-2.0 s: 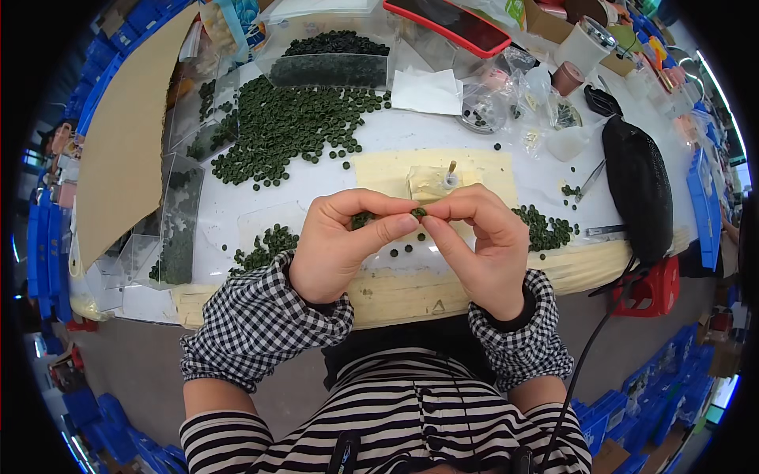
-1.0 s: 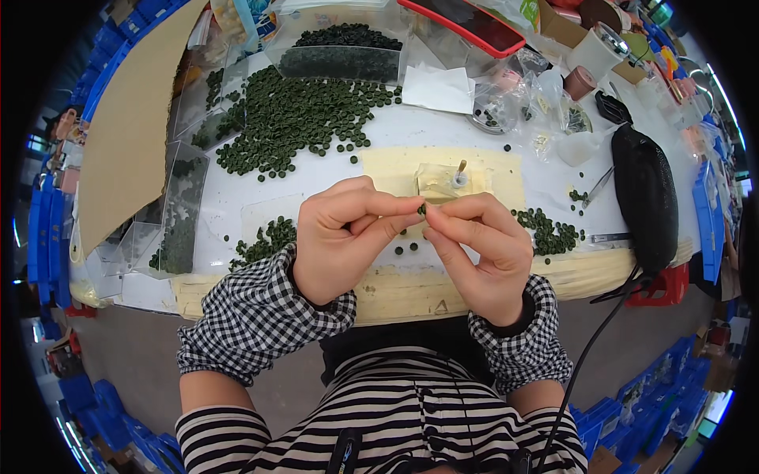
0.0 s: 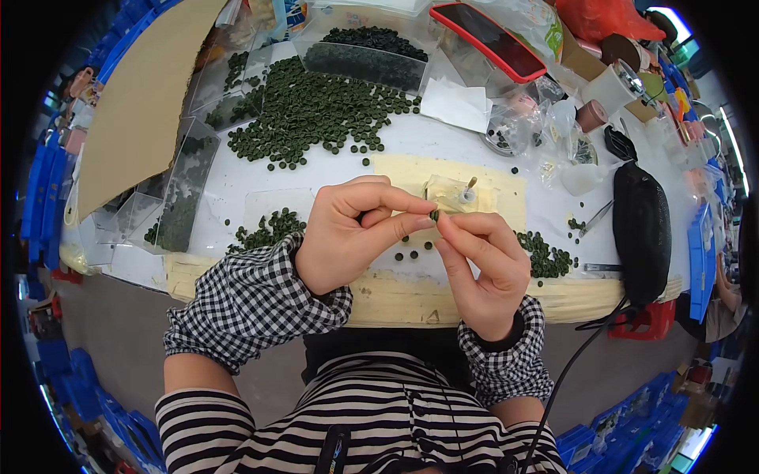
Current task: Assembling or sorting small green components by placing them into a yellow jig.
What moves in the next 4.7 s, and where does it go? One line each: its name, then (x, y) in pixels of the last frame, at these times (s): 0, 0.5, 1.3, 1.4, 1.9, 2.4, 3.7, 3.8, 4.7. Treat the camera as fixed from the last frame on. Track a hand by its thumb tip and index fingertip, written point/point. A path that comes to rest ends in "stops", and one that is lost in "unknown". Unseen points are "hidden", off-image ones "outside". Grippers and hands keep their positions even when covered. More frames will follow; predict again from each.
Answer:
needle applicator with wooden handle: (471, 185) (471, 185) (471, 185) (471, 185) (471, 185) (471, 185) (479, 203) stops
small green button assembly: (434, 214) (432, 217) (433, 219) (433, 220) (412, 235) stops
left hand: (419, 227)/(428, 207) (419, 229)/(428, 212) (420, 233)/(430, 215) (419, 233)/(428, 215) (408, 236)/(408, 226) (378, 163)/(403, 169) (413, 202)/(439, 202) stops

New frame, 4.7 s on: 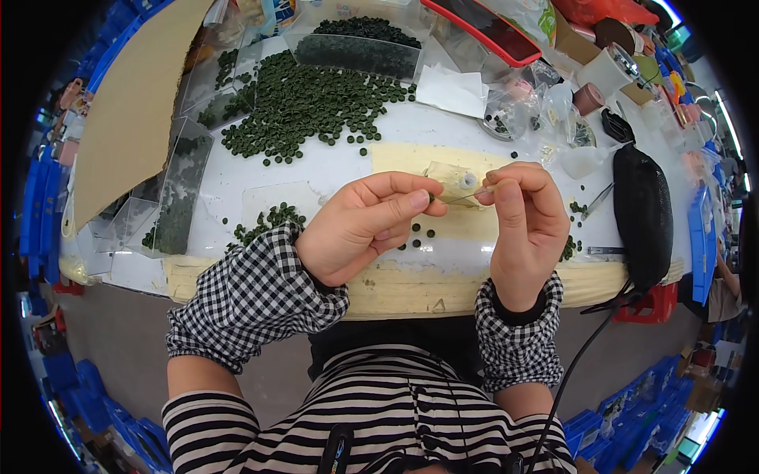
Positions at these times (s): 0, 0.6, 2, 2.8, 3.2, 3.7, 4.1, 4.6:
needle applicator with wooden handle: (482, 191) (474, 190) (479, 172) stops
left hand: (415, 193)/(440, 190) (417, 199)/(442, 191) (411, 197)/(427, 186) (424, 221)/(431, 205) (420, 216)/(430, 204) (424, 217)/(432, 202) (424, 212)/(432, 196) (421, 213)/(429, 196)
right hand: (495, 187)/(493, 177) (488, 186)/(485, 177) (527, 218)/(529, 213) (447, 222)/(447, 210) (446, 225)/(446, 209) (439, 235)/(444, 212) (445, 231)/(447, 206) (442, 228)/(445, 200)

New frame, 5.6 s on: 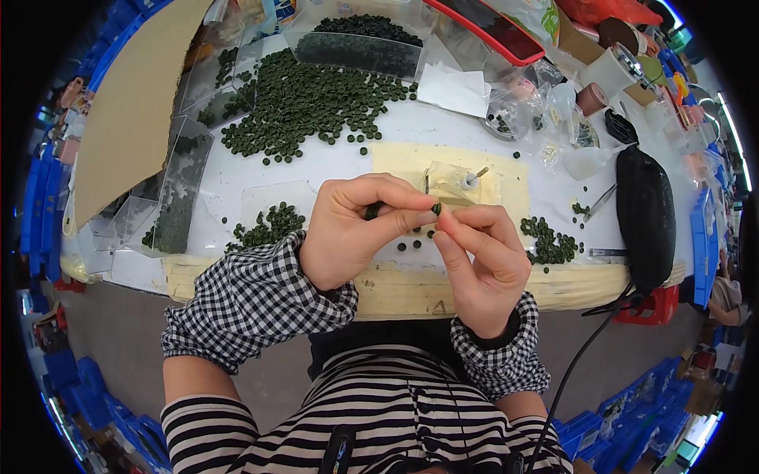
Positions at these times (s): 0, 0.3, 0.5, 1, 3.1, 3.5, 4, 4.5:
small green disc: (435, 209) (435, 208) (435, 207) (436, 206) (438, 215) (430, 213) (426, 223) (423, 232)
small green disc: (438, 209) (437, 208) (437, 207) (438, 206) (440, 214) (431, 213) (427, 223) (423, 232)
left hand: (423, 220)/(433, 201) (423, 220)/(433, 201) (424, 219)/(430, 200) (422, 219)/(428, 202) (426, 226)/(431, 209) (424, 226)/(422, 213) (416, 229)/(419, 217) (373, 151)/(400, 159)

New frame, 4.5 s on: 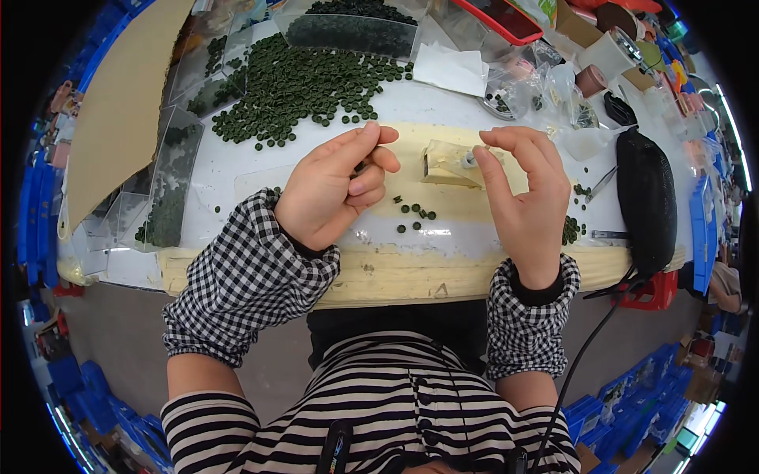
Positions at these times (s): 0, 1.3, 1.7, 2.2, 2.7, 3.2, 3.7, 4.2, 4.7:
needle applicator with wooden handle: (484, 148) (481, 166) (467, 168) (486, 151) (475, 148) stops
small green disc: hidden (422, 174) (426, 182) (422, 168) (422, 167) (422, 169) (435, 188) stops
left hand: (369, 131)/(397, 138) (406, 160)/(428, 177) (407, 162)/(426, 184) (403, 162)/(422, 163) (402, 168)/(421, 159) (402, 167)/(421, 160) (417, 187)/(432, 181) (418, 190)/(432, 185) (425, 187)/(433, 178)
right hand: (486, 154)/(495, 141) (497, 158)/(488, 152) (482, 161)/(474, 156) (499, 148)/(509, 147) (553, 192)/(558, 189) (533, 200)/(538, 200) (462, 191)/(468, 191) (449, 194)/(453, 190) (440, 212)/(447, 183)

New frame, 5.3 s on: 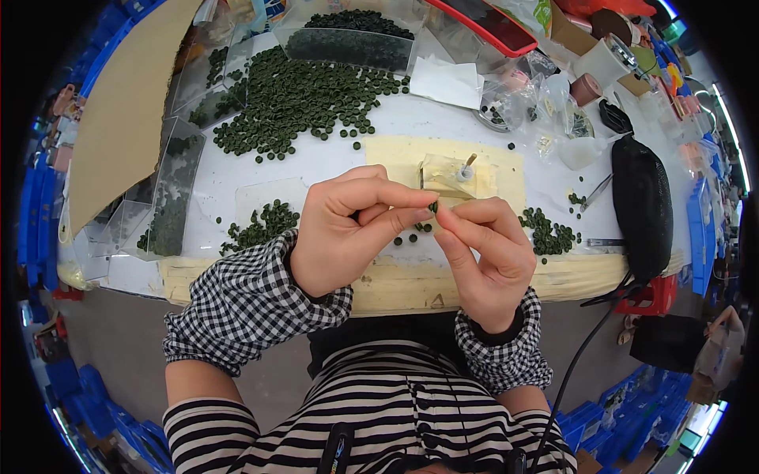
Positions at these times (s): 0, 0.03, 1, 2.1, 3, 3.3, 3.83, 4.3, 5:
small green disc: (432, 206) (432, 206) (434, 208) (434, 210) (429, 195) (399, 215) stops
small green disc: (435, 206) (436, 206) (438, 208) (438, 210) (430, 195) (399, 215) stops
left hand: (412, 220)/(428, 196) (413, 221)/(429, 196) (419, 221)/(429, 197) (418, 222)/(431, 197) (412, 212)/(420, 193) (397, 213)/(402, 201) (356, 139)/(376, 135) (380, 156)/(413, 152) (395, 169)/(422, 177)

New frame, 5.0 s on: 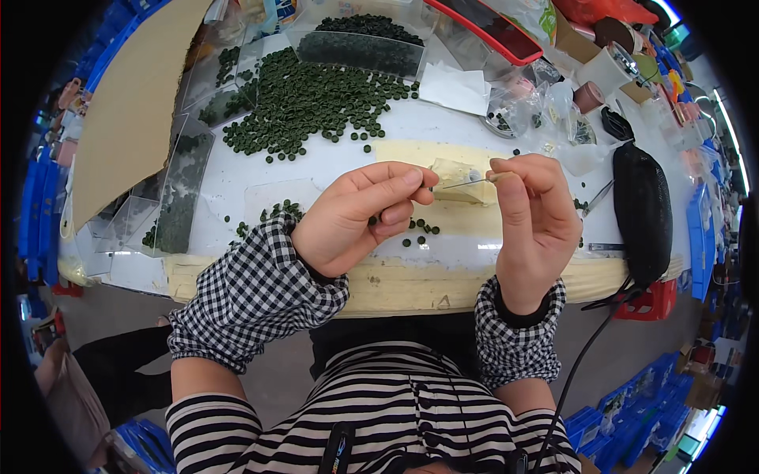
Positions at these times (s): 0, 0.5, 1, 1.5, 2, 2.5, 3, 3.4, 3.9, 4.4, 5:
needle applicator with wooden handle: (484, 179) (482, 177) (483, 178) (475, 176) (496, 170) (477, 165) stops
small green disc: hidden hidden hidden (433, 192) (432, 192) (424, 187) (403, 178) (395, 177) (395, 176) (403, 179) (423, 197)
left hand: (407, 172)/(432, 180) (414, 183)/(441, 186) (412, 186)/(435, 183) (415, 186)/(439, 186) (414, 187)/(439, 186) (407, 182)/(430, 182) (389, 171)/(412, 172) (382, 171)/(405, 170) (383, 170)/(405, 168) (387, 172)/(410, 171) (411, 195)/(428, 191)
right hand: (497, 180)/(499, 167) (500, 175)/(489, 164) (502, 175)/(490, 165) (491, 173)/(482, 165) (508, 168)/(507, 163) (489, 204)/(488, 176) unknown

